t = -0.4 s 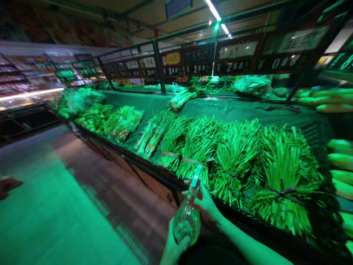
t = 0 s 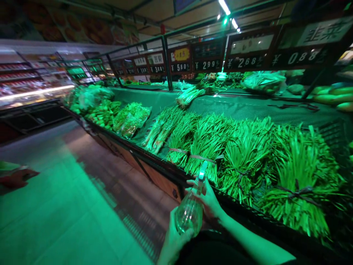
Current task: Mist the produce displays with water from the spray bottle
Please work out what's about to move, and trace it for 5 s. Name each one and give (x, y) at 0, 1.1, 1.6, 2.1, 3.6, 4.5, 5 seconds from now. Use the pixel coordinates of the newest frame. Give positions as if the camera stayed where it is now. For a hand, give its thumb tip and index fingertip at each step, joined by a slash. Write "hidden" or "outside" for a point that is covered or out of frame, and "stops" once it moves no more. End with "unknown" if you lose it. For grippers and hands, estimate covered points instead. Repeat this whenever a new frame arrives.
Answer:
clear spray bottle: (191, 208) (161, 163) (159, 154) (147, 149) (116, 141) (108, 135) (109, 133)
right hand: (191, 190)/(195, 178) (161, 152)/(167, 150) (157, 142)/(164, 140) (139, 138)/(142, 136) (109, 131)/(115, 131) (105, 126)/(112, 126) (108, 124)/(114, 125)

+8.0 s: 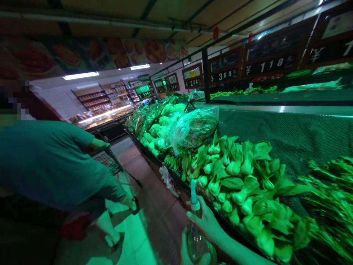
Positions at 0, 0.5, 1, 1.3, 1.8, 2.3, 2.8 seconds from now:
clear spray bottle: (199, 234) (196, 195) (214, 192) (196, 188) (164, 179) (141, 180) (140, 163)
right hand: (187, 213)/(190, 203) (189, 178)/(193, 173) (214, 174)/(226, 172) (197, 173)/(210, 173) (162, 165)/(171, 164) (138, 166)/(149, 164) (139, 152)/(147, 151)

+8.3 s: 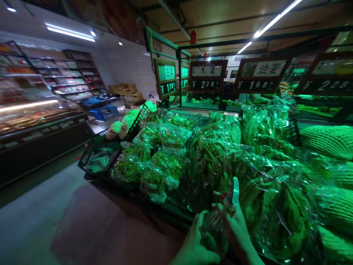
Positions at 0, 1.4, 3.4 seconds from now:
clear spray bottle: (218, 225) (168, 244) (109, 181)
left hand: (223, 264)/(209, 213) outside/(175, 230) (110, 186)/(115, 180)
right hand: (218, 201)/(222, 195) (167, 217)/(178, 206) (104, 166)/(114, 163)

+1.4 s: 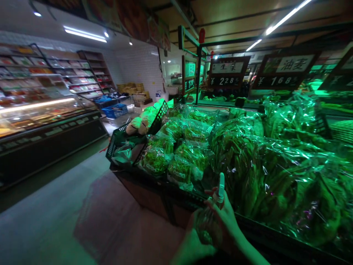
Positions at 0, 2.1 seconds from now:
clear spray bottle: (210, 221) (144, 168)
left hand: (222, 239)/(212, 211) (145, 172)/(146, 168)
right hand: (208, 197)/(213, 190) (140, 153)/(145, 152)

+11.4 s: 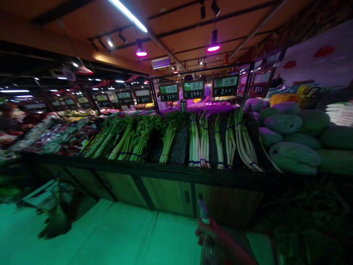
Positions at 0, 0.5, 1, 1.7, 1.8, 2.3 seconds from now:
clear spray bottle: (210, 243) (197, 220) (206, 179) (223, 168) (223, 168) (206, 161)
right hand: (199, 220)/(199, 225) (191, 204)/(188, 199) (199, 169)/(200, 165) (227, 154)/(232, 158) (227, 154)/(234, 158) (207, 149)/(211, 150)

